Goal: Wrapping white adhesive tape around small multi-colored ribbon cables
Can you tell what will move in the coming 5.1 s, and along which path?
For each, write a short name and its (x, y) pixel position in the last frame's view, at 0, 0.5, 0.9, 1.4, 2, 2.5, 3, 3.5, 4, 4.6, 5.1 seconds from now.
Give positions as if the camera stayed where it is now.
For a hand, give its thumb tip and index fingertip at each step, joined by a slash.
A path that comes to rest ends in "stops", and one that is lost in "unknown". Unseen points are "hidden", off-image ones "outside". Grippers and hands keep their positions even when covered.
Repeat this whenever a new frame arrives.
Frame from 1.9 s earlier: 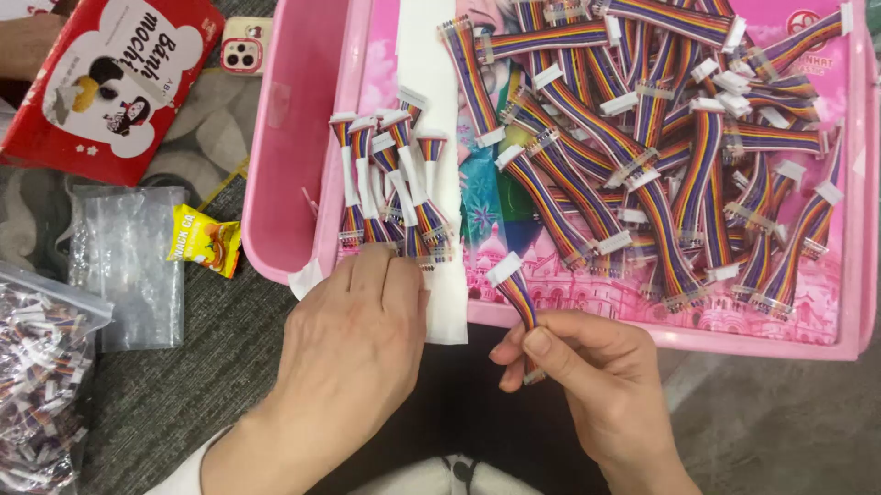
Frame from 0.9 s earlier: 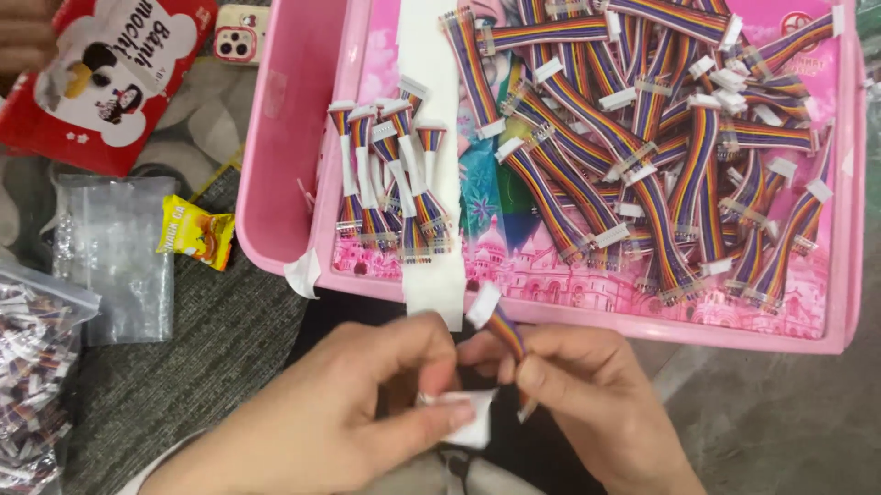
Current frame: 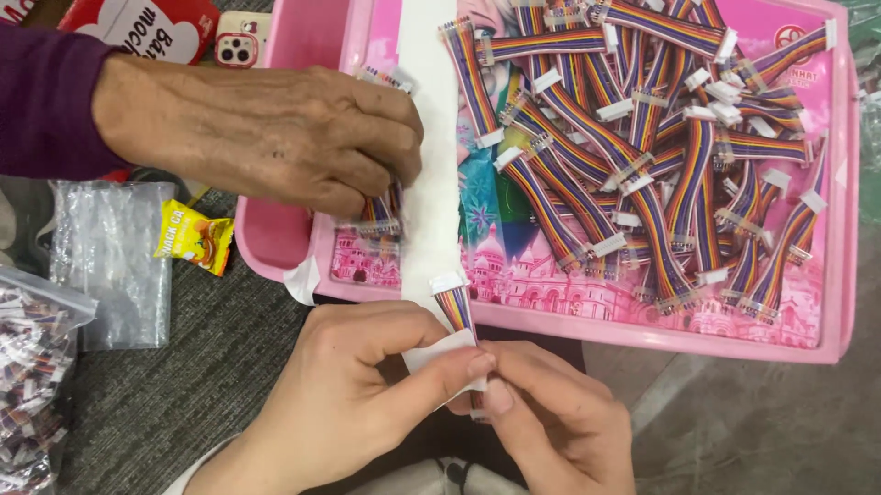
rainbow ribbon cable: (465, 344) (466, 364) (477, 395) (472, 411) (455, 408) (452, 383) (382, 207) stops
rainbow ribbon cable: (544, 209) (544, 209) (544, 209) (544, 209) (544, 209) (544, 209) (538, 223) (470, 338) (477, 346) (534, 293) (536, 289)
piece of white tape: (443, 366) (459, 369) (469, 381) (465, 412) (450, 408) (452, 382) (379, 205) stops
left hand: (475, 366)/(461, 382) (428, 368)/(453, 383) (450, 419)/(438, 414) (442, 429)/(439, 421) (447, 427)/(435, 406) (457, 407)/(469, 383) (384, 218)/(352, 237) (472, 289)/(494, 260) (405, 347)/(410, 327) (409, 288)/(406, 272) (415, 273)/(403, 266)
right hand: (492, 401)/(465, 368) (502, 396)/(508, 379) (488, 414)/(515, 411) (485, 431)/(477, 417) (481, 419)/(469, 398) (479, 401)/(458, 432) (543, 243)/(556, 228) (484, 359)/(478, 371) (497, 377)/(475, 393) (544, 320)/(527, 299) (544, 319)/(533, 291)

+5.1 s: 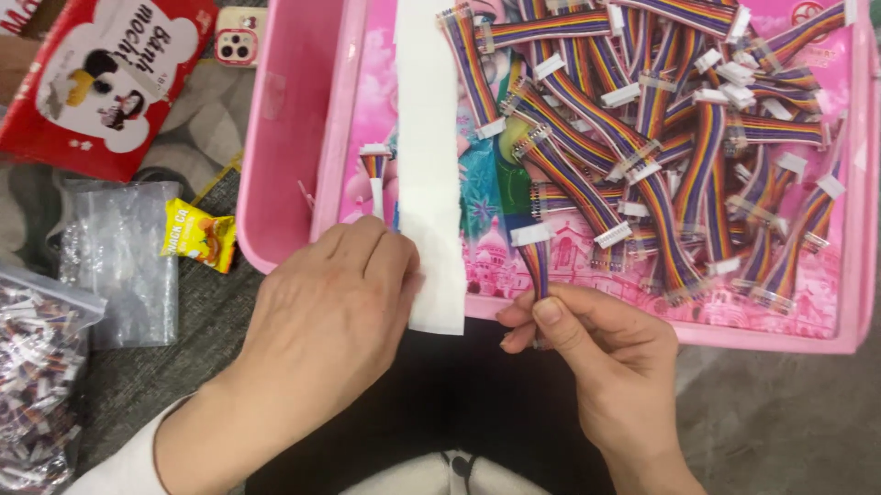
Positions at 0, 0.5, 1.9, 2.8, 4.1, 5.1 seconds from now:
rainbow ribbon cable: (540, 286) (541, 286) (507, 345) (471, 329) (473, 399) (455, 400)
piece of white tape: hidden hidden (447, 377) (453, 349) (472, 398) (455, 400)
left hand: (412, 271)/(399, 264) (419, 284)/(413, 276) (450, 377)/(427, 347) (469, 354)/(447, 366) (451, 416)/(447, 402) (425, 412)/(442, 376)
right hand: (549, 316)/(537, 287) (546, 313)/(536, 286) (521, 371)/(490, 371) (498, 385)/(471, 339) (492, 417)/(478, 352) (490, 421)/(470, 398)

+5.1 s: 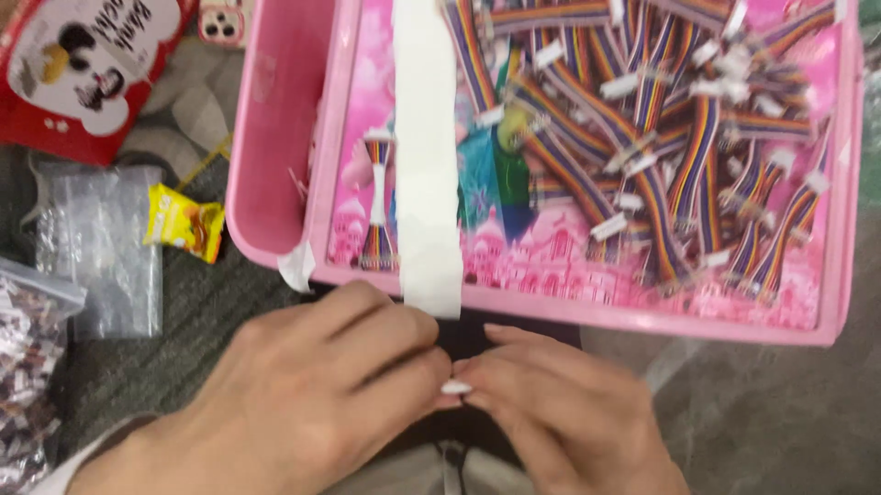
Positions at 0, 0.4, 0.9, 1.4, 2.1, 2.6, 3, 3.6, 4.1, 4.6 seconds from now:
rainbow ribbon cable: (454, 388) (416, 381) (376, 170) stops
rainbow ribbon cable: (471, 60) (471, 60) (472, 57) (481, 302) (434, 347) (519, 290) (516, 286) (513, 281) (535, 274) (536, 277)
piece of white tape: (454, 388) (418, 381) (376, 170) stops
piece of white tape: hidden hidden hidden hidden hidden hidden hidden hidden (461, 411) (468, 303)
left hand: (425, 400)/(443, 364) (410, 404)/(433, 380) (332, 195)/(300, 235) (423, 338)/(424, 297) (437, 374)/(456, 362) (393, 268)/(392, 252) (413, 262)/(403, 245) (419, 272)/(409, 262) (425, 480)/(418, 468) (450, 321)/(460, 315)
right hand: (487, 409)/(469, 387) (457, 395)/(442, 424) (488, 98)/(507, 90) (482, 303)/(474, 269) (451, 369)/(425, 395) (527, 317)/(510, 294) (526, 314)/(507, 294) (517, 310)/(499, 291) (546, 298)/(511, 294) (550, 304)/(506, 303)

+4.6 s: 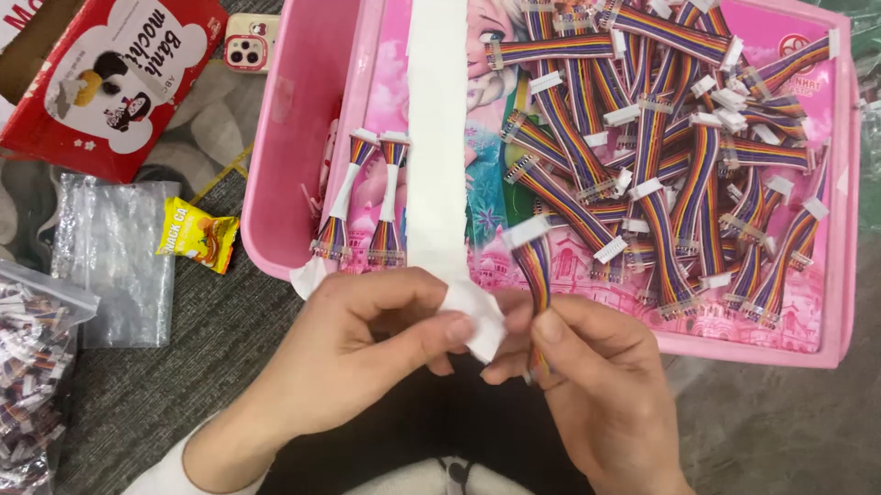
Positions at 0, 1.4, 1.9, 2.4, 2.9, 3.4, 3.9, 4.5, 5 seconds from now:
rainbow ribbon cable: (540, 296) (496, 307) (472, 317) (456, 311) (447, 365) (466, 386) (466, 386) (455, 376) (446, 364)
piece of white tape: (475, 319) (401, 258) (460, 346) (449, 332) (457, 338) (466, 386) (464, 387) (455, 376) (453, 371)
left hand: (457, 336)/(467, 331) (400, 316)/(397, 264) (476, 353)/(463, 360) (460, 340)/(439, 350) (432, 432)/(468, 362) (443, 402)/(448, 393) (433, 393)/(438, 382) (447, 381)/(435, 360) (421, 362)/(441, 287)
right hand: (554, 322)/(511, 320) (508, 343)/(487, 323) (485, 352)/(464, 320) (486, 354)/(484, 332) (474, 399)/(488, 381) (483, 402)/(471, 353) (484, 415)/(477, 381) (467, 386)/(465, 368) (466, 409)/(465, 379)

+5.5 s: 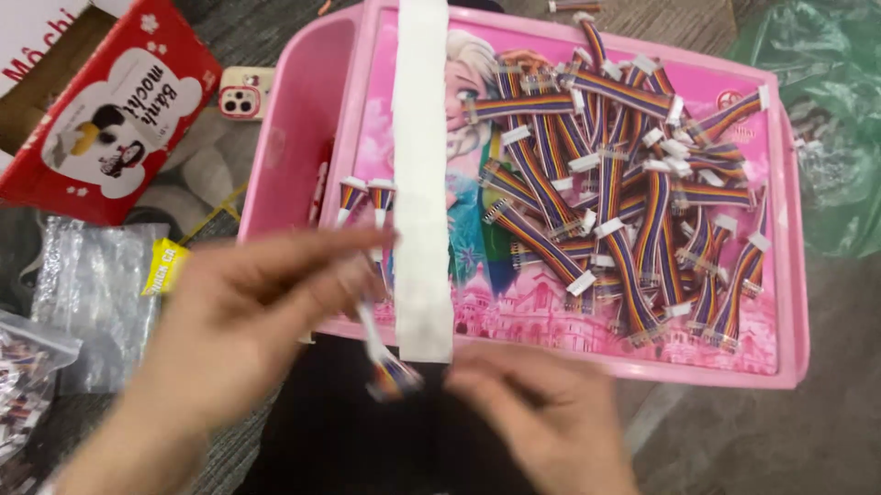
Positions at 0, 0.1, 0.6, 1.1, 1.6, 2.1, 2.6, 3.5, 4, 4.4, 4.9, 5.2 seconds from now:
rainbow ribbon cable: (369, 323) (343, 271) (363, 243) stops
rainbow ribbon cable: (538, 246) (538, 246) (543, 261) (512, 316) (453, 376) (454, 431) (518, 332) (514, 325) (517, 325) (510, 356) (507, 333) (473, 344)
piece of white tape: (369, 326) (343, 271) (364, 245) stops
piece of white tape: hidden hidden hidden hidden hidden hidden hidden hidden hidden (459, 424) (469, 380) (464, 362)
left hand: (358, 282)/(382, 240) (349, 215)/(376, 193) (323, 192)/(349, 168) (449, 383)/(454, 293) (449, 334)/(442, 339) (442, 446)/(448, 438) (413, 316)/(409, 304) (404, 310)/(402, 294) (442, 372)/(441, 351) (448, 453)/(412, 428) (447, 389)/(457, 391) (482, 362)/(459, 376)
right hand: (461, 388)/(456, 356) (522, 298)/(527, 277) (544, 269)/(550, 255) (547, 320)/(545, 252) (484, 394)/(450, 369) (463, 460)/(432, 470) (523, 351)/(501, 341) (518, 346)/(498, 340) (520, 347)/(502, 330) (517, 377)/(488, 379) (512, 362)/(492, 340) (483, 381)/(466, 342)

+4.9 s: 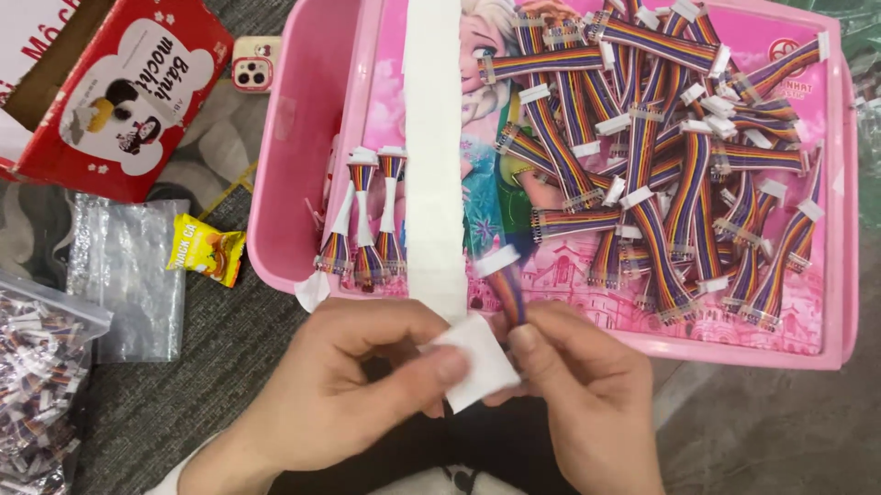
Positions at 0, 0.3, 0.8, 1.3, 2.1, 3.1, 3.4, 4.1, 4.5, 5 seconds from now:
rainbow ribbon cable: (515, 313) (477, 325) (455, 329) (441, 383) (466, 378) (457, 365) (340, 233) (345, 214) stops
rainbow ribbon cable: (555, 148) (555, 148) (555, 148) (555, 148) (555, 148) (555, 148) (558, 161) (405, 382) (451, 356) (445, 365)
piece of white tape: (472, 362) (467, 344) (453, 326) (453, 362) (465, 378) (456, 370) (340, 233) (345, 214) stops
left hand: (450, 371)/(462, 373) (487, 343)/(464, 357) (480, 330)/(451, 353) (441, 411)/(462, 388) (452, 390)/(445, 377) (448, 350)/(443, 356) (349, 212)/(323, 255) (458, 322)/(448, 284) (448, 357)/(471, 270) (464, 321)/(476, 275)
right hand: (522, 344)/(501, 322) (490, 363)/(473, 324) (479, 387)/(486, 371) (469, 418)/(477, 406) (490, 403)/(482, 383) (471, 373)/(439, 378) (535, 186)/(587, 161) (445, 379)/(424, 352) (478, 369)/(448, 394) (448, 393)/(412, 415)

